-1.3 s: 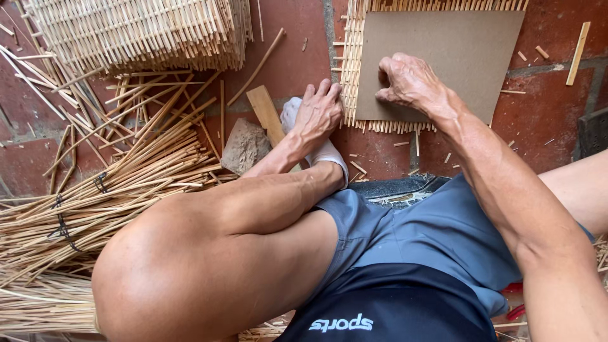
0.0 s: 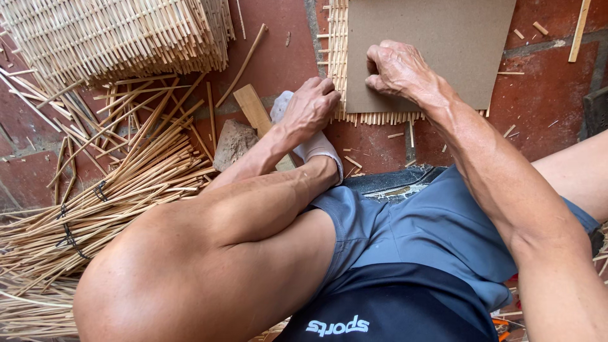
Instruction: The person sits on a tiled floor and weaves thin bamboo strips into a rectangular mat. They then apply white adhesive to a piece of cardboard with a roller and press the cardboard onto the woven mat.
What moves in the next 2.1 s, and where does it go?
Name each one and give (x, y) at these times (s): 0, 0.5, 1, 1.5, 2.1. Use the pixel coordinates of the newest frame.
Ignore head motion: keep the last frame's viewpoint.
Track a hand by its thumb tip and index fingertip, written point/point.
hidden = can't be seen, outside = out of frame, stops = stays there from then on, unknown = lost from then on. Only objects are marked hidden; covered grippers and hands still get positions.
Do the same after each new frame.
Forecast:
short thin bamboo strip: (353, 162) (348, 143) (342, 123) (342, 118) hidden
left hand: (335, 100)/(342, 93) (332, 70)/(341, 48) (332, 75)/(337, 51) (334, 75)/(338, 52) (328, 75)/(333, 57)
right hand: (372, 77)/(377, 70) (345, 162)/(353, 163) (342, 131)/(343, 127) (344, 122)/(348, 125) (367, 158)/(369, 158)

